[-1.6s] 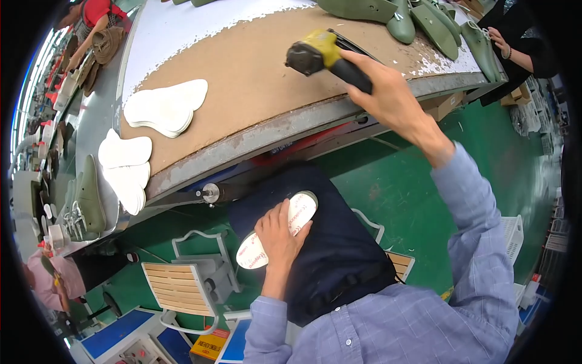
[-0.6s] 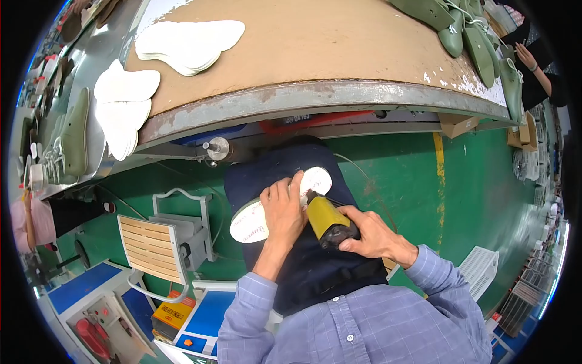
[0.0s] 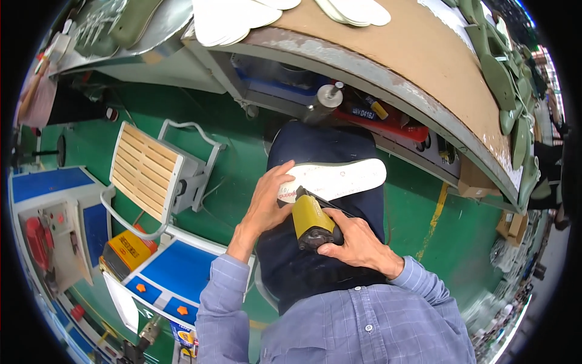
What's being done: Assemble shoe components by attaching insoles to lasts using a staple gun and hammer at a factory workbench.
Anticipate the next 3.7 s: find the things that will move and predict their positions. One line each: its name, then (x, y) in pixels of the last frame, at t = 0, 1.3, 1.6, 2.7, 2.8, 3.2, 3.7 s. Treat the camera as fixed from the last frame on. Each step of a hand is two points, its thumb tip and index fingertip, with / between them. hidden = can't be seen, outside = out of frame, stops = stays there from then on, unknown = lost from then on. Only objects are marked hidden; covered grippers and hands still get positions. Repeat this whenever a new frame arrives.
yellow and black staple gun: (315, 223) (478, 95) (480, 90) (501, 93) stops
green shoe last: (329, 164) outside outside outside stops
white insole: (329, 180) (137, 41) hidden hidden hidden hidden hidden
stack of pinkish-white insoles: (232, 18) (232, 18) (232, 18) outside outside outside outside
left hand: (293, 203)/(293, 177) (71, 24)/(95, 6) (154, 24)/(137, 33) (271, 14)/outside (288, 11)/outside (288, 4)/outside (289, 6)/outside
right hand: (317, 251)/(325, 210) (454, 114)/(471, 92) (456, 110)/(473, 90) (457, 112)/(469, 92) (465, 110)/(476, 95) (442, 3)/(448, 2) outside

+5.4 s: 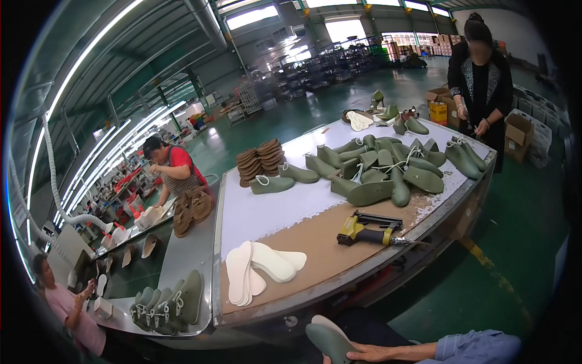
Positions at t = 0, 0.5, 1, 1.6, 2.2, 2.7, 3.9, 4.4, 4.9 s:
yellow and black staple gun: (364, 230) (364, 230) (364, 230) (360, 241) (378, 332) (364, 347) (357, 240) stops
blue-green shoe last: (329, 342) (304, 345) (356, 325) (364, 326) hidden hidden (335, 319) (200, 298) (202, 297)
white insole: (329, 324) (313, 354) (332, 353) (337, 353) (339, 352) (340, 353) (346, 346) hidden hidden
white insole: hidden hidden hidden hidden hidden hidden hidden (273, 261) (270, 250)
left hand: (75, 296)/(92, 298) outside/(287, 356) (354, 345)/(338, 332) (359, 345)/(343, 330) (362, 344)/(346, 328) (356, 348)/(344, 330) (332, 322)/(300, 310) (200, 315)/(184, 314) (229, 320)/(204, 315)
right hand: (347, 357)/(339, 341) (337, 359)/(318, 348) (364, 303)/(359, 294) (381, 250)/(367, 231) (389, 342)/(384, 327) (373, 359)/(373, 343) (368, 249)/(362, 231) (313, 273)/(313, 257) (283, 265)/(284, 254)

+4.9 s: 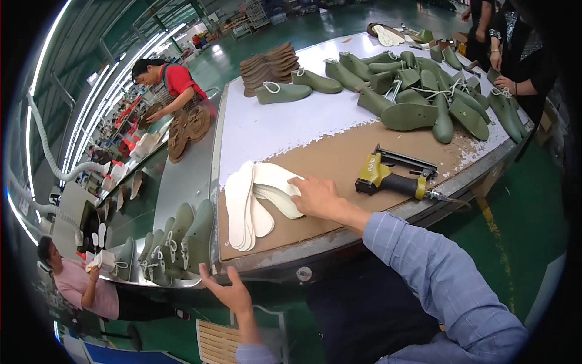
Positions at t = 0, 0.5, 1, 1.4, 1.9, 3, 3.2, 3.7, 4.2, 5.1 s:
green shoe last: (282, 93) (282, 93) (282, 93) (282, 93) (282, 93) (289, 131) (310, 124) (319, 133) (337, 156) hidden
white insole: (277, 179) (250, 219) (265, 246) (275, 263) (279, 221) (278, 222) (280, 221) (265, 222) (266, 234) (320, 324)
green shoe last: (316, 81) (316, 81) (316, 81) (316, 81) (316, 81) (280, 112) (295, 116) stops
left hand: (228, 270)/(201, 265) (246, 221)/(258, 205) (259, 321)/(274, 312) (269, 271)/(282, 263) (281, 240)/(281, 237) (282, 247)/(282, 243) (281, 236)/(282, 240) (269, 229)/(262, 220) (276, 240)/(257, 230) (360, 314)/(334, 291)
right hand: (293, 199)/(295, 183) (303, 249)/(297, 221) (452, 132)/(461, 109) (428, 132)/(432, 117) (327, 96)/(334, 87) (296, 128)/(292, 116) (272, 139)/(281, 131) (325, 151)/(321, 123) (343, 151)/(344, 150) (363, 300)/(343, 293)

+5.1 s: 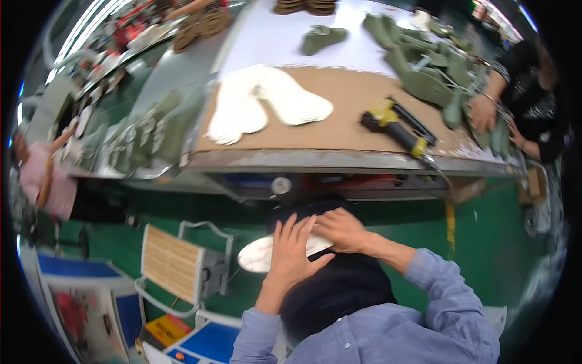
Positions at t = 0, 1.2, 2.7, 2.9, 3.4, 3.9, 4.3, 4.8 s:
yellow and black staple gun: (393, 125) (392, 241) (307, 269) (306, 271) (330, 256) (393, 126) stops
green shoe last: hidden hidden (306, 228) (303, 230) (304, 228) (326, 243) (313, 240) (212, 117)
white insole: (284, 249) (310, 240) (314, 241) (315, 240) (316, 240) (320, 234) (326, 264) hidden
left hand: (326, 253)/(308, 217) (336, 246)/(330, 218) (296, 263)/(289, 239) (299, 261)/(290, 238) (303, 263)/(292, 239) (308, 257)/(295, 233) (278, 235)/(282, 229) (143, 175)/(121, 173)
right hand: (328, 241)/(313, 226) (397, 256)/(388, 244) (316, 289)/(318, 261) (315, 290)/(317, 262) (345, 279)/(343, 245) (398, 162)/(402, 150) (373, 232)/(323, 241) (230, 158)/(242, 124)

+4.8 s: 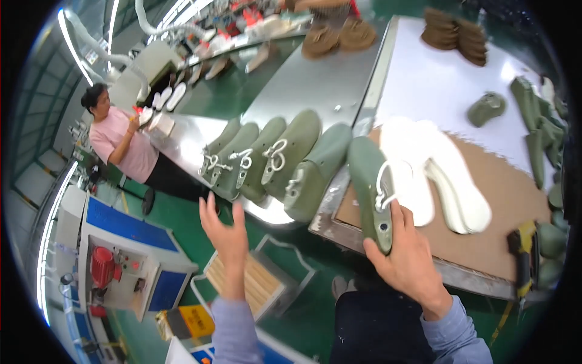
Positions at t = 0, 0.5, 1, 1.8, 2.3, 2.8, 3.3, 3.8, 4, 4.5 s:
green shoe last: (291, 153) (291, 153) (259, 138) (239, 117) stops
green shoe last: (373, 191) (352, 170) (311, 155) (250, 137) stops
green shoe last: (486, 108) (486, 108) (486, 108) (486, 108) (486, 108) (448, 93) (422, 77) stops
green shoe last with detachable heel: hidden hidden hidden (534, 158) (534, 158) (529, 144) (501, 176) (480, 165) stops
green last heel piece: hidden hidden hidden (543, 135) (543, 135) (543, 135) (522, 145) (518, 194) (509, 198) (519, 168)
pair of green shoe lasts: (227, 159) (221, 142) (206, 125) hidden hidden hidden hidden hidden hidden hidden
green shoe last: (261, 159) (261, 159) (235, 135) (231, 94) hidden hidden hidden hidden hidden hidden
stack of pinkish-white insoles: (406, 173) (406, 173) (406, 173) (405, 171) (362, 148) stops
stack of white insoles: (457, 182) (457, 182) (457, 182) (452, 186) (453, 164) stops
left hand: (244, 207)/(215, 194) (223, 164)/(201, 164) (261, 174)/(244, 155) (404, 222)/(385, 180) (373, 175)/(353, 147) (435, 113)/(437, 92) (490, 174)/(487, 148) (494, 209)/(496, 167) (498, 226)/(519, 194) (501, 206)/(509, 169)
right hand: (373, 247)/(398, 203) (347, 257)/(386, 207) (288, 227)/(321, 191) (434, 221)/(455, 190) (475, 111)/(485, 110) (519, 148)/(529, 141) (513, 143)/(519, 143) (515, 212)/(526, 199) (501, 225)/(507, 220) (530, 179)/(527, 182)

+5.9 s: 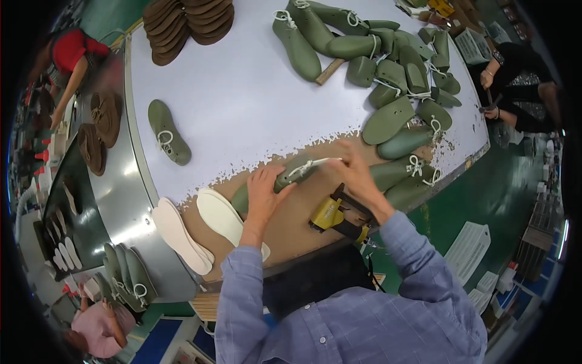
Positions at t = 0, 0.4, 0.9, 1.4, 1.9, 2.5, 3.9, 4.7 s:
green shoe last with detachable heel: (259, 189) (260, 190) (258, 190) (263, 187) (264, 188) (267, 189) (194, 157) (205, 121)
green last heel piece: (298, 168) (303, 167) (296, 169) (301, 166) (306, 170) (306, 168) (173, 175) hidden
wooden-handled hammer: (329, 71) (329, 71) (329, 71) (329, 71) (354, 60) (401, 153) (353, 113) (353, 113)
green shoe last: (312, 26) (312, 26) (312, 26) (312, 26) (312, 26) (312, 26) (312, 26) (245, 90)
left hand: (293, 186)/(284, 169) (295, 184)/(286, 168) (294, 185)/(285, 168) (293, 186)/(283, 170) (297, 191)/(287, 175) (296, 187)/(285, 170) (196, 185)/(187, 162) (248, 95)/(245, 65)
right hand: (331, 163)/(327, 157) (318, 171)/(316, 168) (298, 165)/(307, 161) (353, 133)/(355, 127) (348, 65)/(350, 64) (395, 190)/(400, 165) (303, 54)/(317, 41) (307, 31)/(317, 28)

